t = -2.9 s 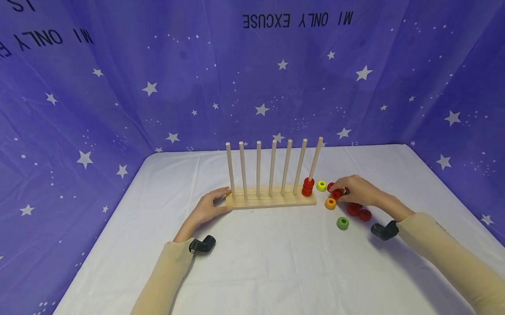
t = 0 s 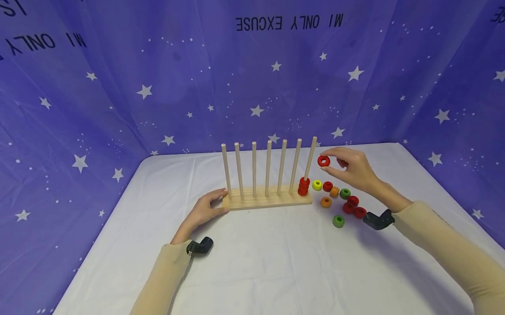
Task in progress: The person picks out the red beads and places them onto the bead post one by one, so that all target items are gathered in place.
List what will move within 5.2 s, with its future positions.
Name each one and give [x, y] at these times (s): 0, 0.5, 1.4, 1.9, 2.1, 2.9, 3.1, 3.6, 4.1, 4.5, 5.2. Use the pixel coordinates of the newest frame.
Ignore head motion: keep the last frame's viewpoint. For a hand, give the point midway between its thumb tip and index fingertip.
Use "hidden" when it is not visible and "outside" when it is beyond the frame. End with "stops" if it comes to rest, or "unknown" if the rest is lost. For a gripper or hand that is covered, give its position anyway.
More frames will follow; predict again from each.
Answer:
red wooden bead: [324, 161] [322, 153] [320, 141] [317, 137] [315, 136] [314, 139] [313, 143] [312, 146] [310, 156] [309, 160] [307, 170]
right hand: [323, 164] [321, 155] [318, 143] [315, 139] [314, 139] [314, 141] [313, 144] [312, 149] [309, 157] [309, 161] [306, 172]

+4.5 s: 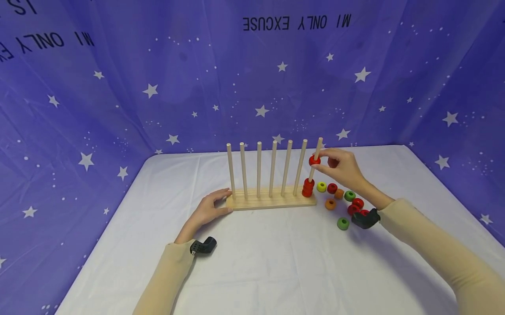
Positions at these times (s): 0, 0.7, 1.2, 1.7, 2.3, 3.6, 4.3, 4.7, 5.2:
red wooden bead: [314, 161] [312, 172] [311, 175] stops
right hand: [314, 163] [311, 173] [310, 177] [309, 179] [313, 181] [332, 184] stops

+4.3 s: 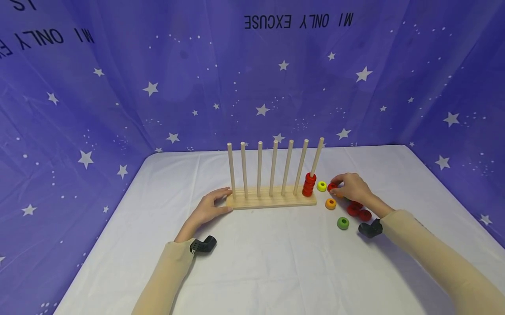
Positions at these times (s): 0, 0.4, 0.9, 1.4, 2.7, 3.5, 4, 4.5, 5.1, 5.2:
red wooden bead: [332, 187] [332, 187] [333, 186] [332, 182] [334, 165] [332, 157] [331, 149] [331, 143] [328, 138] [327, 137]
right hand: [331, 189] [331, 189] [332, 186] [332, 182] [332, 165] [331, 157] [331, 149] [330, 143] [327, 138] [327, 138]

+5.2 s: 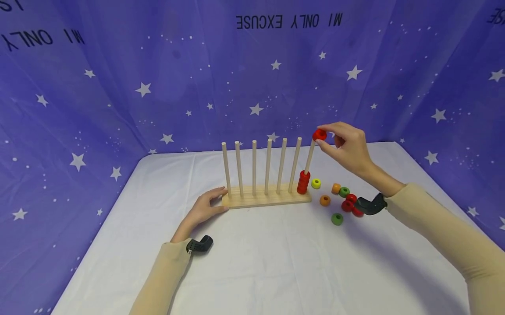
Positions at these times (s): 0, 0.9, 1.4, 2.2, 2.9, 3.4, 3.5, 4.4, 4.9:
red wooden bead: [320, 135] [315, 136] [314, 139] [312, 148] [309, 159] [307, 165] [307, 166] stops
right hand: [319, 135] [312, 136] [312, 139] [310, 149] [307, 161] [305, 167] [305, 168] [304, 173] [317, 179]

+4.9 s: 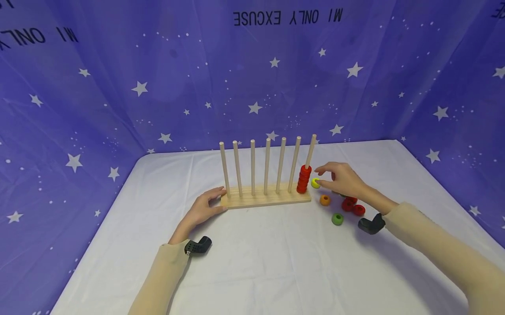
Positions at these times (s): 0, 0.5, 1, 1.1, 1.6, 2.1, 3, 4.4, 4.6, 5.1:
red wooden bead: [347, 206] [347, 206] [347, 206] [347, 206] [349, 205] [348, 205] [343, 197] [332, 175] [331, 171] [330, 161]
right hand: [316, 178] [336, 194] [343, 201] [343, 201] [347, 206] [347, 207] [340, 199] [331, 176] [329, 173] [329, 162]

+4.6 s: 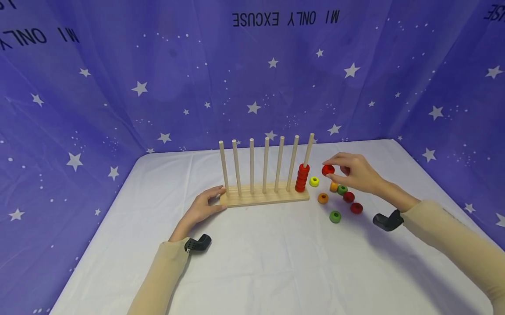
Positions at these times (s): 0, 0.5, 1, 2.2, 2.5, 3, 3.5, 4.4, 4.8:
red wooden bead: [328, 170] [327, 160] [327, 147] [319, 134] [314, 132] [313, 133] [310, 139] [308, 151] [307, 155]
right hand: [327, 172] [326, 161] [326, 148] [317, 134] [312, 133] [310, 134] [308, 140] [306, 154] [305, 158]

